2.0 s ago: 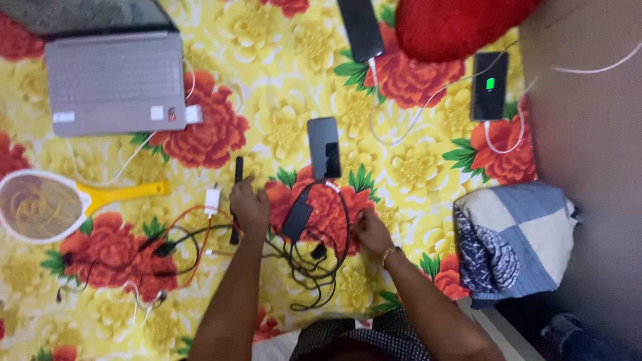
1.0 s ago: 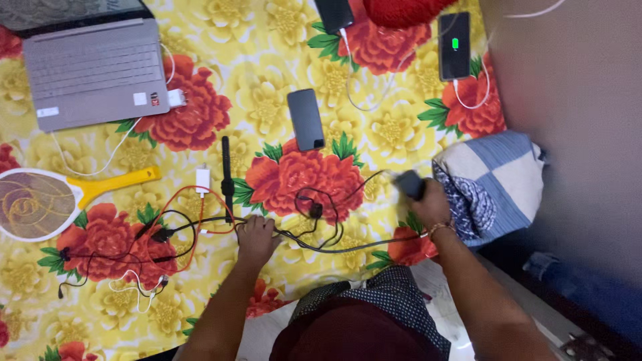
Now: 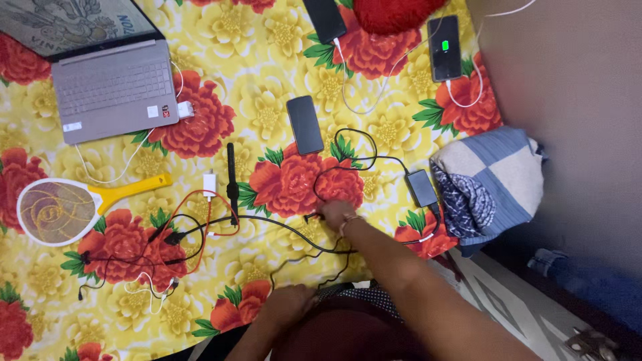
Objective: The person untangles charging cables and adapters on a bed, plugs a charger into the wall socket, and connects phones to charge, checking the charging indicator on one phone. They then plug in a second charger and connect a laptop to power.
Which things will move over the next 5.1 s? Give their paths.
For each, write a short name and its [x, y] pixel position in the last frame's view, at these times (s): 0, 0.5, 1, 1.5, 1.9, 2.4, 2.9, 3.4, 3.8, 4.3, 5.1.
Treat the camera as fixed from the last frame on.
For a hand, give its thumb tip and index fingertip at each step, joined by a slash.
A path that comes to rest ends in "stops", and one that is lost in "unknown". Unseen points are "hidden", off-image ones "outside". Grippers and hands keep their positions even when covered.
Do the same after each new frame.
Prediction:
black laptop power adapter with cord: [421, 189] [419, 181] [427, 188] [433, 191] [440, 178] [463, 203] [465, 206] [459, 194] [459, 192] [450, 173] [460, 175]
white charger with red cable: [210, 185] [210, 185] [214, 177] [224, 185] stops
thin black tangled cable: [315, 216] [336, 203] [311, 173] [302, 209] stops
left hand: [315, 302]/[311, 297] [224, 212]/[232, 214] [247, 175]/[249, 169] [308, 282]/[305, 271] [273, 256]/[271, 252] [356, 287]/[359, 258] [459, 291]/[439, 221] [461, 273]/[445, 224] [432, 253]/[429, 232] [343, 225]/[340, 210] [186, 155]/[152, 152]
right hand: [321, 218]/[321, 214] [409, 196]/[413, 188] [357, 268]/[356, 259] [447, 252]/[434, 247] [512, 203]/[504, 200] [404, 292]/[401, 263] [427, 283]/[424, 252] [421, 271]/[425, 252] [432, 287]/[464, 268] [344, 281]/[352, 241] [187, 107]/[190, 95]

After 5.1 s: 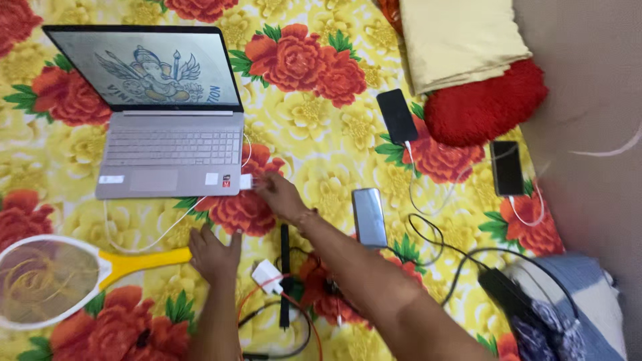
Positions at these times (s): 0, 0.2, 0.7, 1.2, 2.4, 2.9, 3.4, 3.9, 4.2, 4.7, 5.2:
silver laptop: [173, 130] [173, 130] [173, 130] [203, 128] [316, 94] [316, 94] [316, 94] [311, 90] stops
white charger with white cable: [246, 182] [246, 182] [246, 182] [246, 182] [246, 182] [246, 182] [246, 182] [246, 182] [244, 189] [175, 226] [175, 223]
left hand: [238, 235]/[203, 227] [241, 227]/[217, 222] [240, 231]/[220, 225] stops
right hand: [261, 190]/[264, 178] [247, 158]/[247, 158] [240, 138]/[228, 145] [273, 129]/[266, 132] [339, 115]/[346, 106] [270, 99]/[264, 89] [272, 106]/[265, 90] [274, 156]/[273, 138] [236, 174]/[244, 158] [173, 226]/[176, 211] [289, 154]/[296, 135]

